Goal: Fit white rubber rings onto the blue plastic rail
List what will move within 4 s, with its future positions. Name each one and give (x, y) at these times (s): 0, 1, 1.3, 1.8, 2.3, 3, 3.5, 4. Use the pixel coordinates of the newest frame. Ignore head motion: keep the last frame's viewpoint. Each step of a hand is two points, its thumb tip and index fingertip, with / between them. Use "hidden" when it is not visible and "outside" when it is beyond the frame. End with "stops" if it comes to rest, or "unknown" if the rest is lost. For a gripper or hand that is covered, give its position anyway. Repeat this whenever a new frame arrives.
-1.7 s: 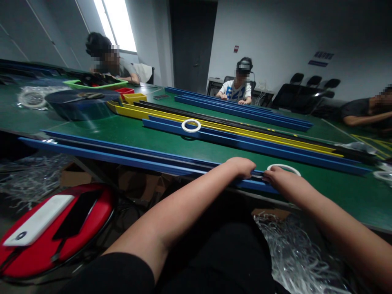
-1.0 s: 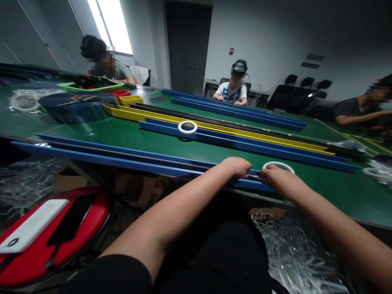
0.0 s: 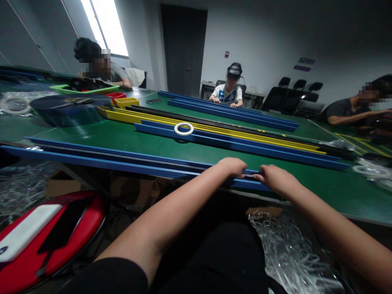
long blue plastic rail: (146, 164) (144, 163) (143, 163) (138, 160) stops
thin white ring: hidden hidden hidden (260, 167) (257, 169) (258, 165) (256, 165) (254, 159)
left hand: (243, 177)/(242, 173) (243, 177)/(241, 173) (240, 175)/(238, 172) (220, 170)/(217, 168) (222, 171)/(221, 168) (227, 172)/(226, 169) (230, 173)/(228, 169) (230, 172)/(229, 169)
right hand: (253, 175)/(262, 177) (254, 176)/(260, 173) (254, 176)/(261, 173) (234, 171)/(243, 167) (233, 172)/(240, 164) (235, 170)/(242, 164) (237, 170)/(240, 166) (239, 172)/(237, 168)

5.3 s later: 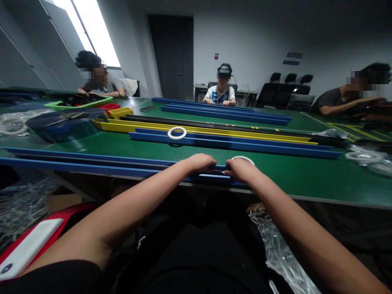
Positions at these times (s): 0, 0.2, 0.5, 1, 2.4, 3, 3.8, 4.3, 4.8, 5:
thin white ring: (243, 163) (235, 161) (241, 161) (241, 161) (250, 166) (248, 164) (248, 165) (251, 167) (252, 168) (255, 167)
left hand: (214, 171)/(212, 169) (206, 170)/(204, 169) (204, 171)/(203, 169) (209, 172)/(208, 169) (213, 172)/(213, 170) (214, 173)/(215, 170) (215, 173)/(216, 169) (215, 172)/(214, 170) (219, 174)/(222, 170) (229, 175)/(232, 171)
right hand: (226, 172)/(229, 169) (217, 172)/(222, 168) (220, 172)/(228, 167) (223, 172)/(228, 168) (237, 175)/(235, 167) (237, 173)/(235, 168) (240, 174)/(238, 171) (242, 174)/(241, 175) stops

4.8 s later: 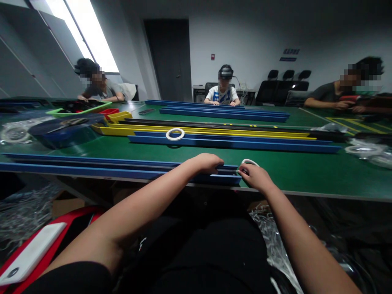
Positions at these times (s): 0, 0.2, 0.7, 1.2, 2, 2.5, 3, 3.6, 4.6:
left hand: (217, 173)/(220, 168) (227, 173)/(230, 169) (232, 174)/(233, 170) (235, 173)/(233, 170) (238, 173)/(232, 171) (236, 173)/(233, 171) (236, 174)/(233, 170) (239, 172)/(235, 169) (239, 161)/(239, 162)
right hand: (240, 172)/(240, 172) (241, 172)/(240, 172) (240, 172)/(240, 170) (240, 173)/(238, 172) (239, 172)/(240, 175) (241, 178)/(239, 175) (243, 160)/(242, 158) (241, 160)/(243, 156) (238, 161)/(240, 162)

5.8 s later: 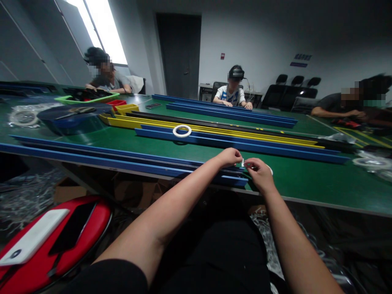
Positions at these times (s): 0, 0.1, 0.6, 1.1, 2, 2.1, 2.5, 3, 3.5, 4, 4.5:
left hand: (241, 161)/(241, 163) (241, 161)/(241, 164) (241, 162)/(241, 164) (243, 164)/(243, 164) (244, 163)/(242, 164) (244, 164)/(242, 165) (244, 164)/(243, 164) (242, 165)/(244, 163) (246, 161)/(244, 163) (244, 165)/(245, 164) (248, 166)/(247, 165)

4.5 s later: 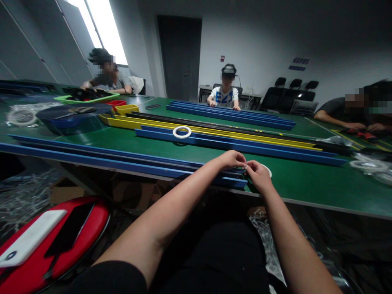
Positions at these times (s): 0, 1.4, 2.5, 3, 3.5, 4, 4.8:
thin white ring: (263, 171) (256, 169) (264, 186) (255, 170) stops
left hand: (247, 167)/(246, 167) (243, 166)/(241, 166) (243, 167)/(241, 166) (242, 164)/(241, 164) (242, 158)/(239, 159) (207, 164)/(204, 158) (170, 171)/(167, 157)
right hand: (244, 165)/(245, 167) (257, 166)/(257, 174) (257, 179)/(251, 179) (251, 160)/(250, 158) (237, 173)/(235, 171) (238, 172)/(236, 171) (242, 169)/(238, 167)

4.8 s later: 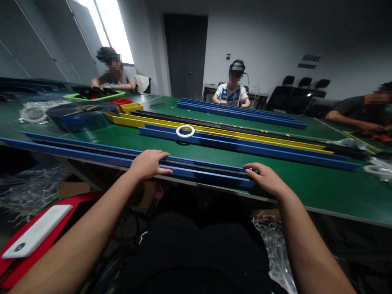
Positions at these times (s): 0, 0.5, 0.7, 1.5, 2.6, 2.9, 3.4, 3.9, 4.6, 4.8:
long blue plastic rail: (137, 160) (133, 160) (133, 160) (131, 162) (136, 160) (136, 160) (137, 161) (143, 161) (179, 167) (191, 170)
thin white ring: (261, 171) (261, 171) (261, 171) (261, 171) (250, 164) (225, 155) (214, 156) stops
left hand: (172, 171)/(170, 157) (170, 172)/(168, 157) (167, 172)/(167, 157) (166, 174)/(164, 158) (171, 171)/(169, 156) (172, 171)/(169, 156) (172, 171)/(169, 156) (173, 171)/(170, 157) (210, 179)/(202, 163) (227, 181)/(216, 166)
right hand: (246, 171)/(242, 168) (239, 185)/(246, 163) (240, 186)/(247, 168) (241, 188)/(246, 186) (258, 166)/(256, 162) (231, 153)/(228, 150) (213, 158)/(212, 159) (203, 173)/(210, 165) (243, 180)/(245, 171) (261, 181)/(261, 172)

